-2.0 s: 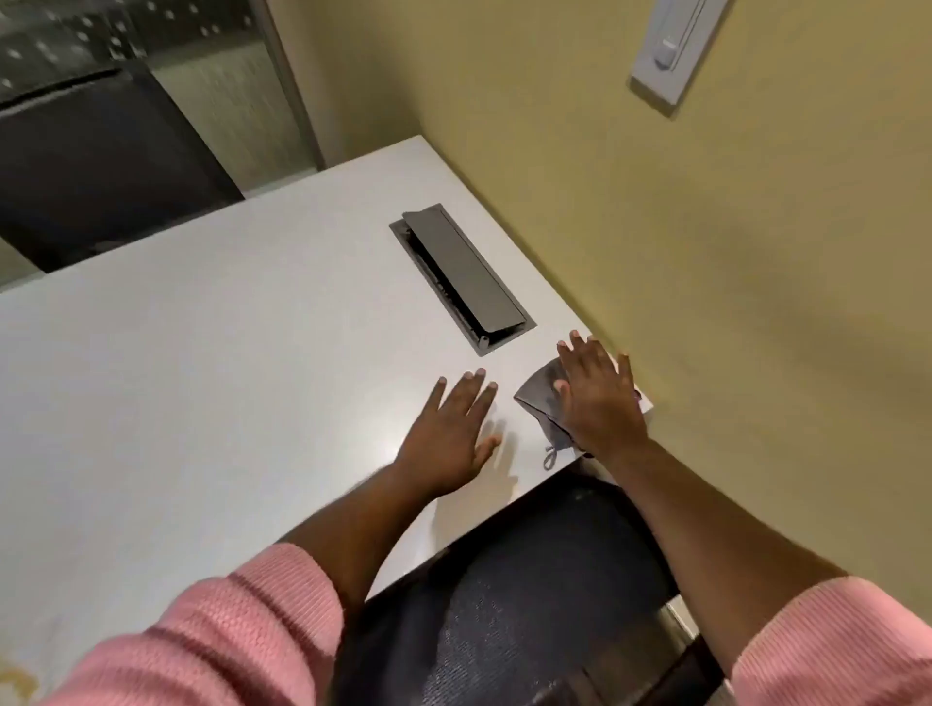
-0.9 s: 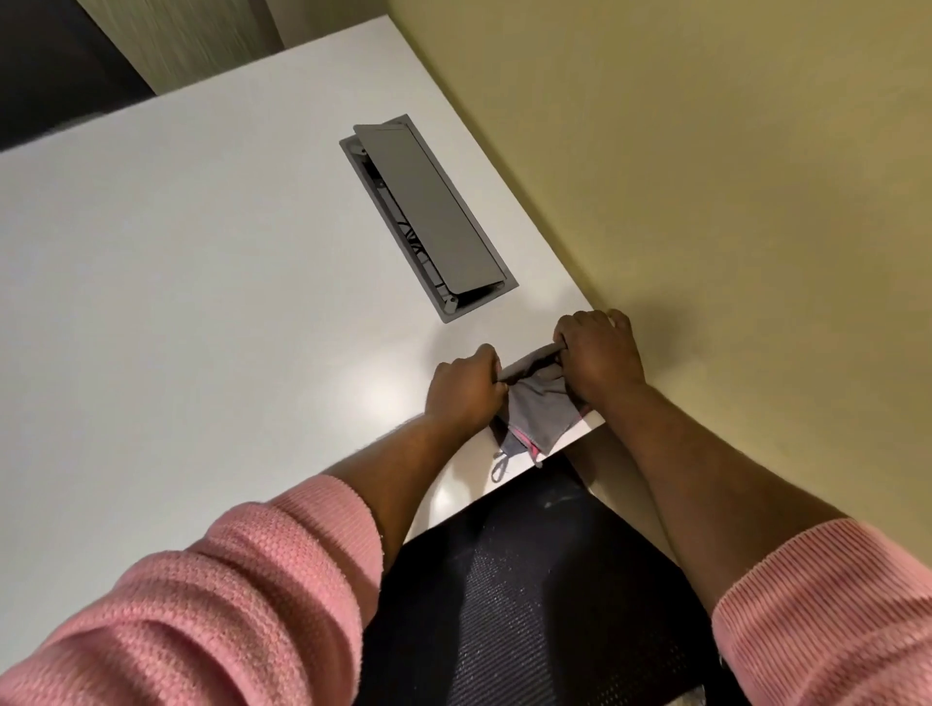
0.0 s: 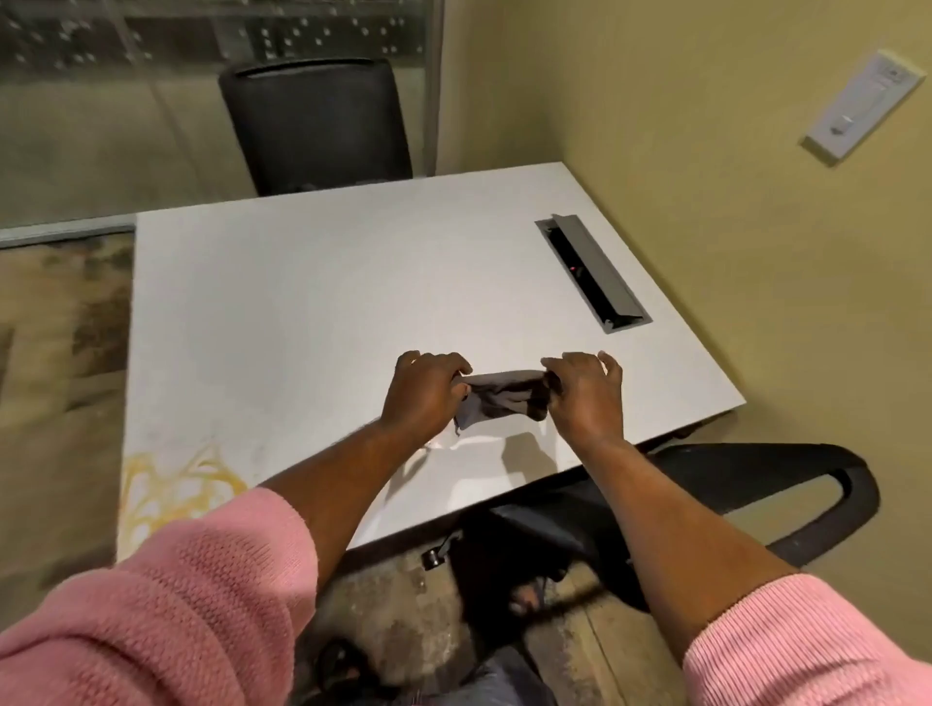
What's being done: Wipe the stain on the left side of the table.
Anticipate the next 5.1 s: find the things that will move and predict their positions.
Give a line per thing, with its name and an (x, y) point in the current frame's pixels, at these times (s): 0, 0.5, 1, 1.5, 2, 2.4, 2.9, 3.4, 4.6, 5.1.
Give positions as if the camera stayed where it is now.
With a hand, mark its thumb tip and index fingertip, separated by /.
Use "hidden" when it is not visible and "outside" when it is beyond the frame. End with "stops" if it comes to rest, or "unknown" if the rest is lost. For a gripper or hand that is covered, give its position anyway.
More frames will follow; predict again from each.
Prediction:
gray cloth with pink trim: (502, 397) (315, 525) (279, 536) (293, 523) (316, 523) (344, 533) (270, 526) (222, 551) (199, 553) (235, 498)
left hand: (460, 384)/(465, 376) (257, 534)/(260, 526) (230, 534)/(228, 520) (327, 509)/(296, 480) (356, 504)/(320, 477) (387, 528)/(364, 490) (309, 511)/(281, 483) (253, 522)/(219, 500) (224, 524)/(191, 503) (261, 474)/(239, 450)
right hand: (558, 392)/(548, 373) (355, 520)/(360, 500) (323, 491)/(316, 485) (355, 433)/(349, 413) (357, 439)/(348, 414) (359, 438)/(348, 413) (338, 441)/(330, 413) (310, 449)/(305, 420) (313, 450)/(306, 421) (307, 445)/(304, 419)

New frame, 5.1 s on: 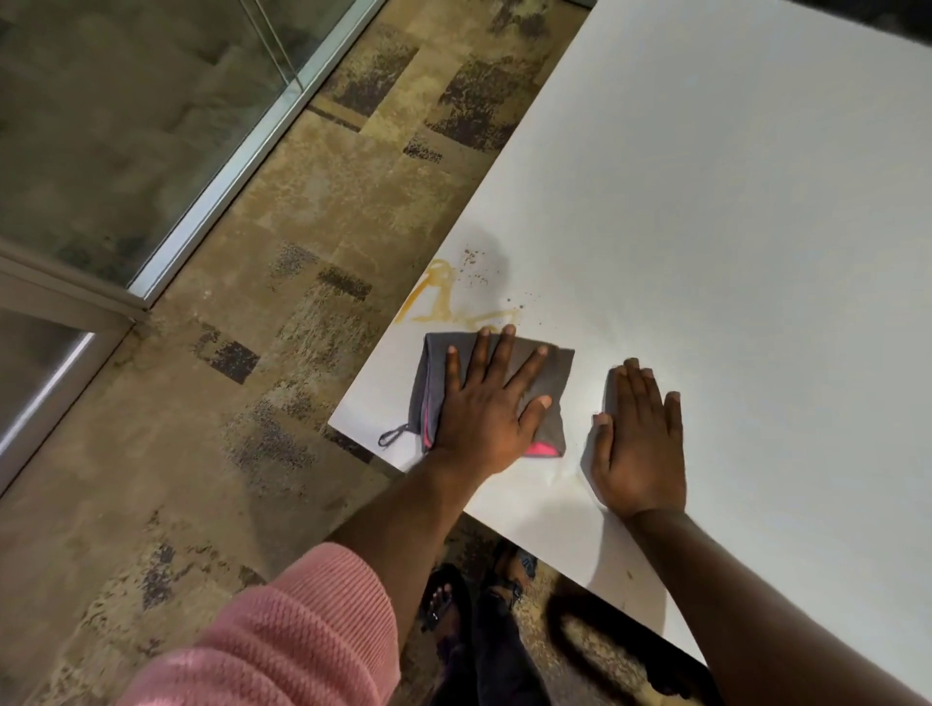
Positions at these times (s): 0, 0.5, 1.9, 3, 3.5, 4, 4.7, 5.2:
gray cloth with pink trim: (492, 395) (525, 402) (420, 329) (369, 388) (543, 532) (442, 460) (367, 406) (467, 242)
left hand: (536, 398)/(533, 349) (573, 413)/(584, 365) (440, 316)/(421, 275) (361, 372)/(351, 364) (555, 533)/(500, 519) (464, 474)/(412, 467) (378, 376)/(347, 359) (495, 227)/(477, 199)

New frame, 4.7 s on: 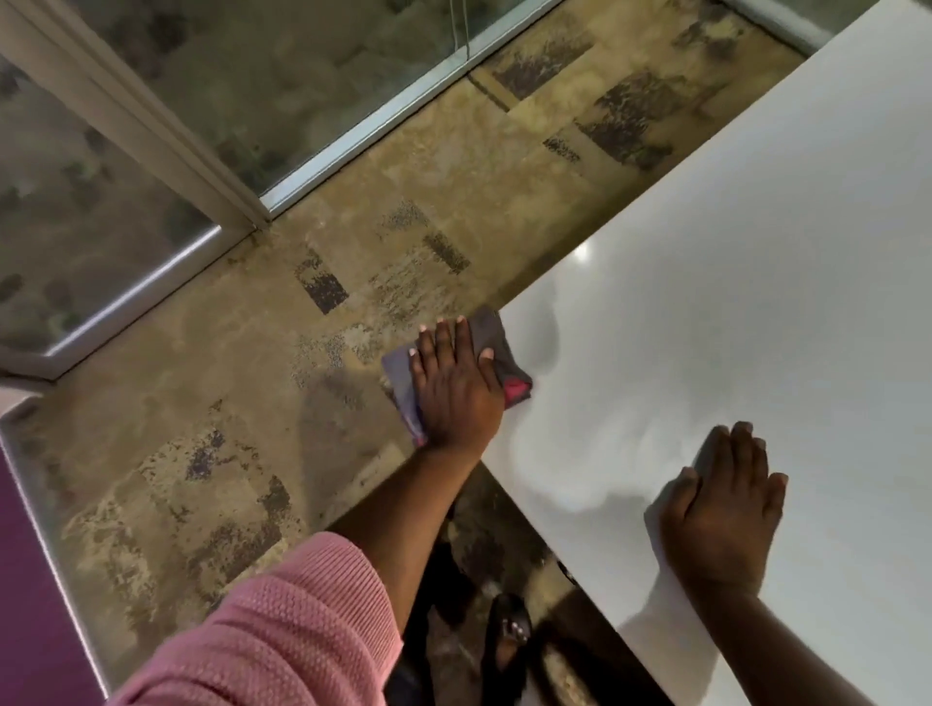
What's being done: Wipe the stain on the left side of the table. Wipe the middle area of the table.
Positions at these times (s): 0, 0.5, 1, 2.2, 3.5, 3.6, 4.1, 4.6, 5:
gray cloth with pink trim: (459, 374) (608, 249) (606, 382) (715, 438) (666, 500) (608, 499) (762, 455) (611, 413) (548, 473)
left hand: (480, 349)/(454, 324) (645, 243)/(632, 210) (643, 412)/(672, 373) (591, 329)/(606, 286) (590, 328)/(608, 283) (591, 328)/(609, 283) (592, 328)/(604, 284) (602, 305)/(594, 255) (575, 346)/(590, 299)
right hand: (697, 481)/(728, 439) (693, 476)/(724, 437) (727, 468)/(751, 430) (669, 385)/(732, 367) (622, 431)/(698, 439) (562, 441)/(632, 432) (733, 381)/(799, 393) (563, 380)/(607, 345) (489, 447)/(532, 404)

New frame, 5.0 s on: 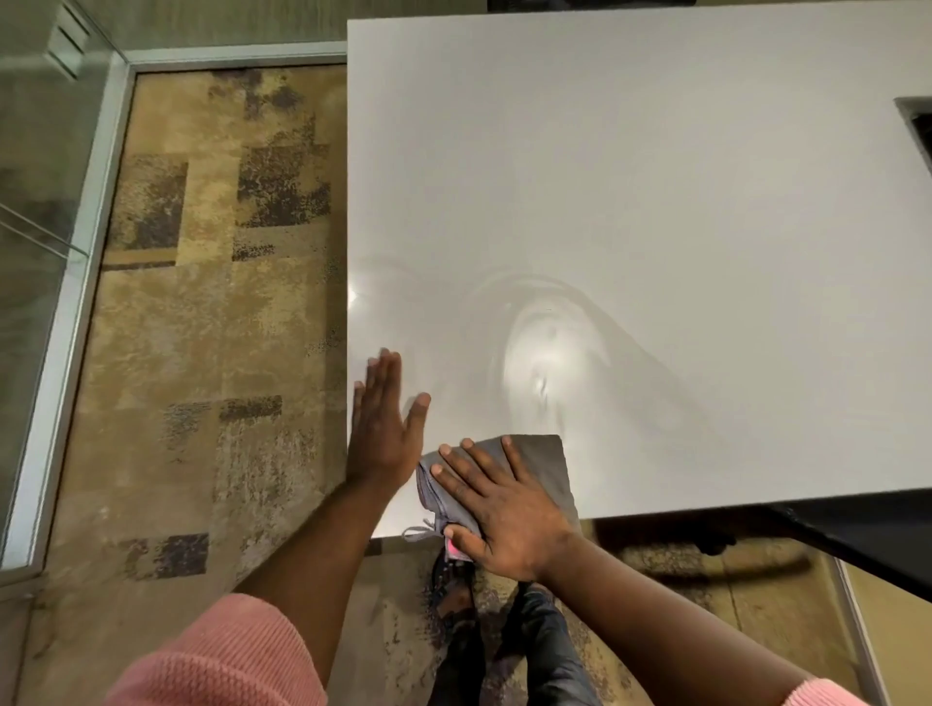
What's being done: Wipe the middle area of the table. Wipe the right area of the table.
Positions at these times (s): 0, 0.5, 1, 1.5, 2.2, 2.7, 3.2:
gray cloth with pink trim: (498, 488) (501, 503) (544, 530) (725, 549) outside outside outside
left hand: (421, 396)/(394, 356) (453, 479)/(448, 455) (484, 487)/(487, 484) (645, 493)/(650, 484) outside outside outside
right hand: (448, 521)/(440, 460) (560, 469)/(541, 439) (632, 524)/(611, 497) (851, 573)/(828, 539) outside outside outside

